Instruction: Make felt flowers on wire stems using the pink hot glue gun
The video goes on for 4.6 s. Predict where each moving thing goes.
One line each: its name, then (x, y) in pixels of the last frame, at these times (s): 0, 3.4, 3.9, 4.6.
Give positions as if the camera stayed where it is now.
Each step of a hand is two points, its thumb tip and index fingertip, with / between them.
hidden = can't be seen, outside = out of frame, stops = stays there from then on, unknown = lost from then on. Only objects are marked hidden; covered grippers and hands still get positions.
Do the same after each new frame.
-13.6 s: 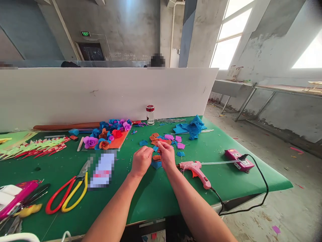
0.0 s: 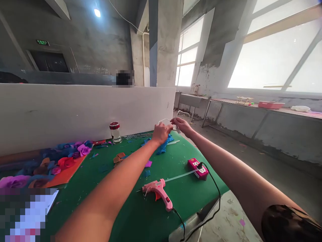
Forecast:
white charger with cable: (175, 126) hidden (175, 156) (175, 156)
left hand: (171, 131)/(174, 131) (98, 217)/(105, 221) (104, 202)/(110, 204) (99, 187)/(99, 190)
right hand: (175, 119)/(172, 123) (164, 194)/(135, 183) (128, 167)/(124, 173) (103, 180)/(106, 176)

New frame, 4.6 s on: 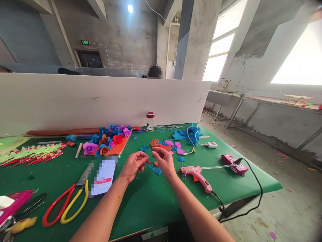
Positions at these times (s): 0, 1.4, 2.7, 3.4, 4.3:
thin wire stem: (149, 154) (149, 173) (145, 163) (144, 160) (147, 170)
left hand: (150, 156)/(148, 159) (146, 154)/(146, 159) (145, 153)/(145, 157) stops
right hand: (152, 152)/(152, 150) (145, 163)/(147, 163) (146, 161)/(143, 161) (146, 166)/(143, 163) (146, 157)/(150, 160)

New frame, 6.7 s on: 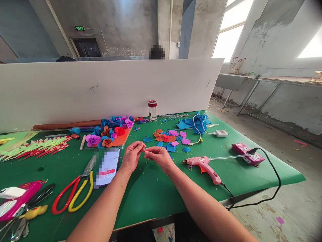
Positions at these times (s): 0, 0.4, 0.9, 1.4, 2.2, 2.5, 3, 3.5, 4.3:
thin wire stem: (145, 154) (150, 147) (154, 149) (158, 146) (141, 138) (144, 161) (149, 164) (136, 155) (138, 153)
left hand: (144, 143)/(144, 147) (152, 148)/(152, 149) (154, 150)/(153, 154) (154, 153)/(153, 156) (141, 142)/(144, 141) (145, 161)/(146, 168) (153, 167)/(153, 170) (161, 153)/(158, 154) (156, 150)/(155, 157)
right hand: (144, 152)/(143, 151) (152, 144)/(151, 145) (156, 140)/(154, 143) (162, 137)/(160, 141) (148, 151)/(146, 154) (145, 170)/(146, 163) (193, 164)/(185, 170) (193, 193)/(189, 200) (182, 174)/(179, 179)

